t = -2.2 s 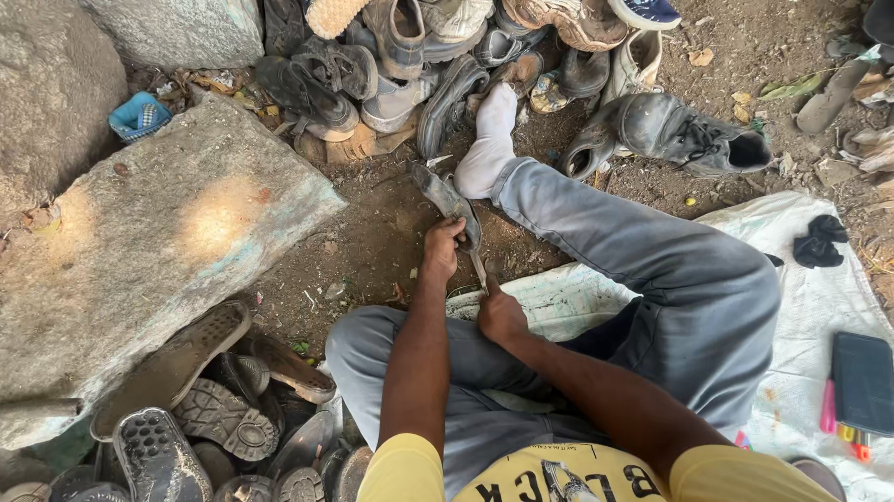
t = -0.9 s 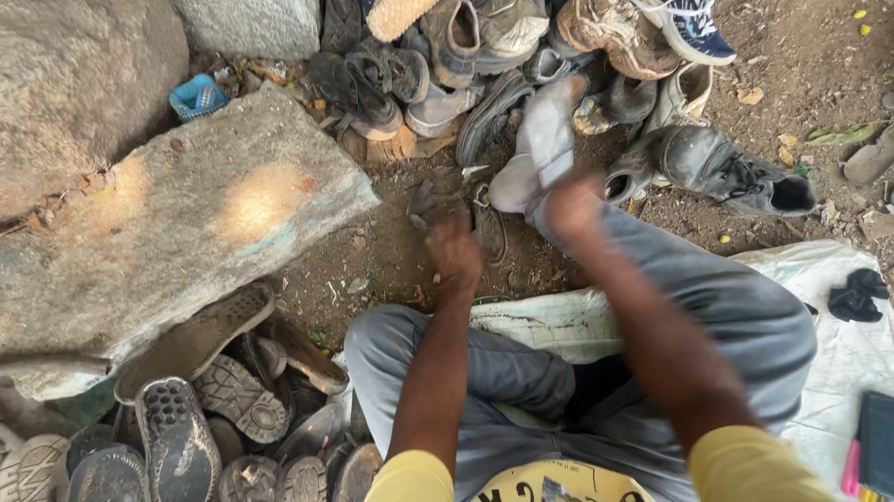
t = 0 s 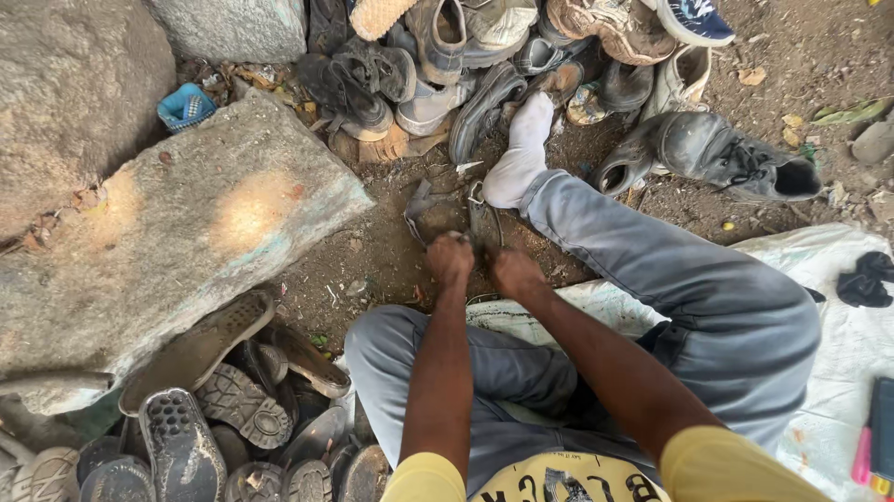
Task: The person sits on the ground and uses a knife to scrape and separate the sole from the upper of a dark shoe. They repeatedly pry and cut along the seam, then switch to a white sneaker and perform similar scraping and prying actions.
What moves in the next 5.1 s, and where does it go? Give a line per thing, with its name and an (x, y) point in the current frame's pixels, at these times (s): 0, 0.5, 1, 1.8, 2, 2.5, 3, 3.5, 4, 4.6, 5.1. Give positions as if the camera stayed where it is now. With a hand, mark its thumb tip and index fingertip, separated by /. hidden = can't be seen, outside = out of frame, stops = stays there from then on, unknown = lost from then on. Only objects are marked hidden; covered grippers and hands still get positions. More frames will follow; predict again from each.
knife: (490, 251) (489, 263) (493, 278) (489, 267) (507, 281) (640, 147) (605, 173) (573, 176) (561, 181) (579, 192) (540, 242)
worn gray shoe upper: (427, 213) (422, 234) (425, 253) (419, 259) (422, 249) (565, 185) hidden hidden hidden hidden hidden
thin gray-brown shoe sole: (483, 220) (483, 220) (483, 220) (483, 220) (483, 220) (483, 220) (462, 228) hidden hidden hidden hidden
black leather shoe (upper): (483, 112) (483, 112) (483, 112) (483, 112) (483, 112) (483, 112) (483, 112) (483, 112) (465, 132) (493, 235) (484, 231)
left hand: (465, 238)/(461, 240) (464, 250)/(459, 249) (464, 258)/(458, 258) (451, 266)/(435, 267) (440, 253)/(424, 255) (434, 234)/(433, 227) (455, 245)/(458, 243) (446, 220)/(429, 208) (452, 177)/(438, 175) (465, 255)/(458, 247) (466, 252)/(459, 243)
right hand: (492, 256)/(495, 255) (504, 272)/(508, 275) (513, 294)/(512, 288) (510, 293)/(498, 262) (523, 304)/(519, 275) (620, 187)/(633, 185) (604, 211)/(611, 203) (568, 217)/(572, 204) (561, 219)/(568, 207) (572, 235)/(580, 219) (549, 275)/(553, 263)

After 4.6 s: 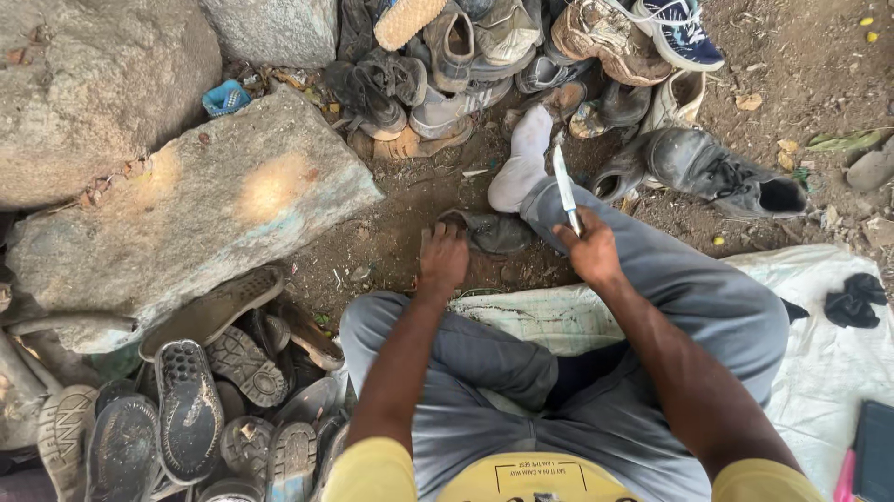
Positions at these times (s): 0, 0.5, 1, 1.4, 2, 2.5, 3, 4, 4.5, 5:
knife: (566, 192) (529, 237) (498, 243) (490, 252) (481, 248) (486, 255) (482, 253) (473, 280) (490, 288) (493, 287)
black leather shoe (upper): (489, 231) (482, 228) (485, 220) (485, 223) (483, 217) (486, 218) (486, 221) (494, 227) (503, 229) (512, 230)
left hand: (463, 249)/(458, 241) (464, 247)/(459, 239) (465, 241)/(466, 238) (464, 248)/(466, 244) (465, 242)/(466, 236) (470, 235)/(467, 231) (475, 238)/(470, 235) (482, 242)/(480, 237) (496, 249)/(496, 245) (499, 251)/(499, 249)
right hand: (556, 231)/(567, 218) (534, 268)/(541, 259) (503, 259)/(505, 254) (497, 274)/(502, 250) (494, 286)/(499, 255) (488, 273)/(492, 264) (484, 268)/(488, 262) (461, 294)/(463, 292) (477, 301)/(481, 301) (479, 289)/(481, 287)

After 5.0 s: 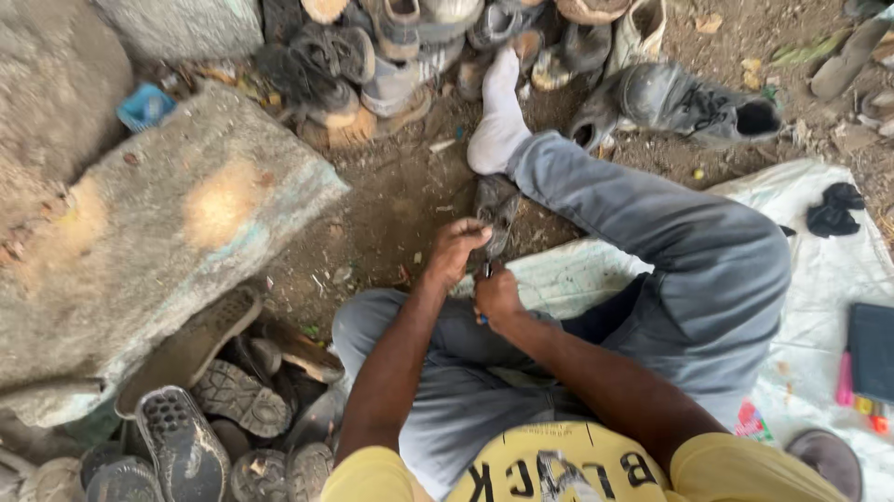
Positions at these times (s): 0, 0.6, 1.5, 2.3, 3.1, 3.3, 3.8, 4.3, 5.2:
knife: (486, 272) (495, 271) (498, 225) (489, 239) (487, 243) (491, 235) (490, 222) (479, 226) (466, 266)
black leather shoe (upper): (494, 209) (498, 219) (440, 177) (443, 176) (449, 175) (456, 198) (452, 202) (454, 199) (438, 187)
left hand: (485, 234)/(484, 231) (486, 246)/(491, 236) (491, 209)/(486, 200) (486, 195)/(482, 190) (464, 206)/(464, 205) (468, 206)/(465, 201) (469, 196)/(458, 196) (465, 191)/(456, 195) (444, 188)/(441, 191)
right hand: (473, 277)/(473, 275) (483, 286)/(487, 286) (505, 240)/(513, 245) (496, 258)/(495, 236) (491, 261)/(500, 250) (495, 258)/(503, 249) (492, 241)/(494, 232) (481, 241)/(485, 225) (476, 284)/(479, 277)

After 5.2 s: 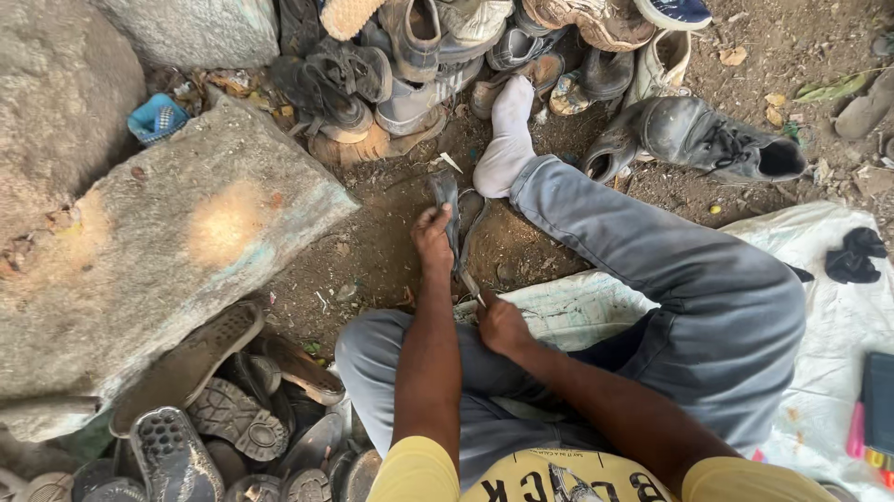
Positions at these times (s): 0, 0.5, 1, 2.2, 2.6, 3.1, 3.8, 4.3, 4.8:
knife: (472, 287) (486, 272) (486, 263) (493, 277) (488, 248) (462, 221) (476, 249) (483, 262) (492, 264)
black leather shoe (upper): (447, 206) (449, 191) (450, 188) (446, 220) (437, 230) (427, 230) (424, 232) (430, 241) (436, 253)
left hand: (453, 207)/(449, 210) (465, 220)/(443, 213) (466, 209)/(444, 209) (439, 210)/(444, 213) (427, 224)/(420, 230) (444, 220)/(435, 216) (439, 229)/(433, 222) (440, 241)/(431, 227) (437, 237)/(429, 228)
right hand: (481, 306)/(484, 299) (492, 278)/(503, 277) (493, 285)/(496, 289) (484, 300)/(497, 277) (490, 277)/(500, 262) (466, 230)/(473, 218) (495, 268)/(494, 252) (497, 283)/(486, 258) (514, 289)/(500, 254)

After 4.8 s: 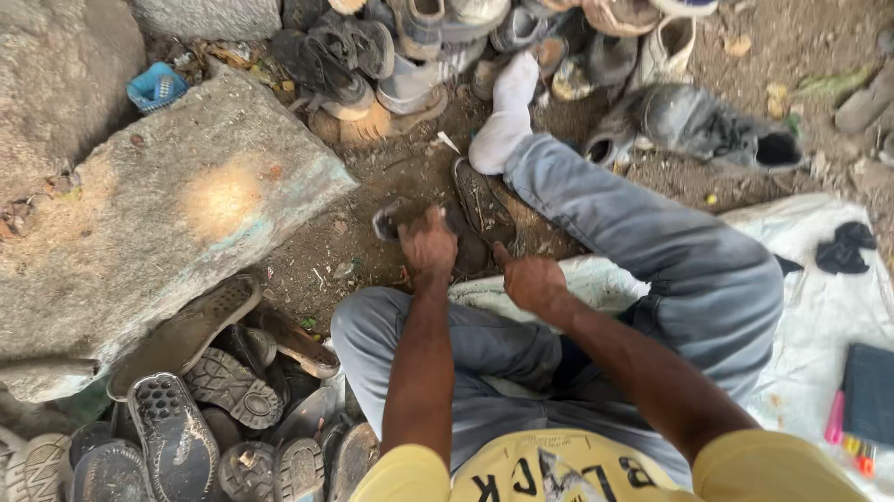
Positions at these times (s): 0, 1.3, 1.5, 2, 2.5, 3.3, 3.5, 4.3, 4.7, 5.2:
knife: (496, 251) (513, 254) (513, 252) (529, 256) (528, 244) (527, 223) (510, 230) (524, 231) (530, 210) (511, 227)
black leather shoe (upper): (440, 237) (468, 227) (465, 233) (590, 78) hidden hidden hidden hidden hidden hidden
dark brown shoe sole: (483, 201) (483, 201) (483, 201) (483, 201) (501, 210) outside hidden hidden hidden hidden
gray-brown low shoe: (419, 22) (419, 22) (419, 22) (419, 22) (419, 22) (419, 22) (419, 22) (429, 66) (462, 191) (460, 183)
left hand: (442, 221)/(435, 211) (477, 206)/(455, 201) (468, 210)/(445, 206) (551, 84)/(526, 76) (487, 194)/(479, 189) (281, 440)/(270, 424) (412, 282)/(412, 279) (448, 119)/(432, 122) (466, 236)/(455, 229) (465, 227)/(460, 224)
right hand: (516, 277)/(504, 242) (519, 266)/(519, 242) (515, 266)/(513, 242) (534, 269)/(535, 264) (551, 269)/(555, 269) (546, 250)/(560, 249) (532, 254)/(547, 249) (540, 252)/(541, 233) (543, 244)/(544, 212) (513, 241)/(521, 252)

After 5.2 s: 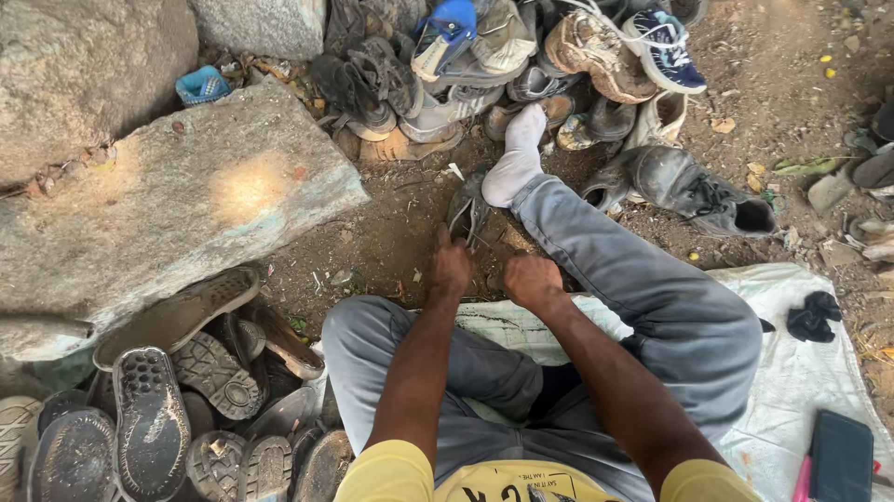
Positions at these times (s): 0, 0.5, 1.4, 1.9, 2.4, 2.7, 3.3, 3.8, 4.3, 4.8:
knife: (511, 255) (485, 242) (495, 267) (483, 247) (478, 250) (480, 269) (485, 277) (491, 266) (491, 271) (489, 281)
left hand: (467, 252)/(462, 249) (465, 255)/(463, 250) (462, 245)/(455, 244) (464, 246)/(456, 245) (460, 241)/(454, 240) (465, 247)/(458, 242) (479, 252)/(473, 250) (499, 249)/(489, 245) (499, 243)/(494, 242) (502, 240)/(503, 235)
right hand: (513, 269)/(519, 280) (495, 259)/(494, 251) (513, 287)/(521, 292) (492, 266)/(488, 254) (483, 268)/(483, 256) (486, 285)/(481, 273) (486, 288)/(484, 278) (492, 277)/(493, 267) (488, 282)/(496, 275) (486, 283)/(495, 272)

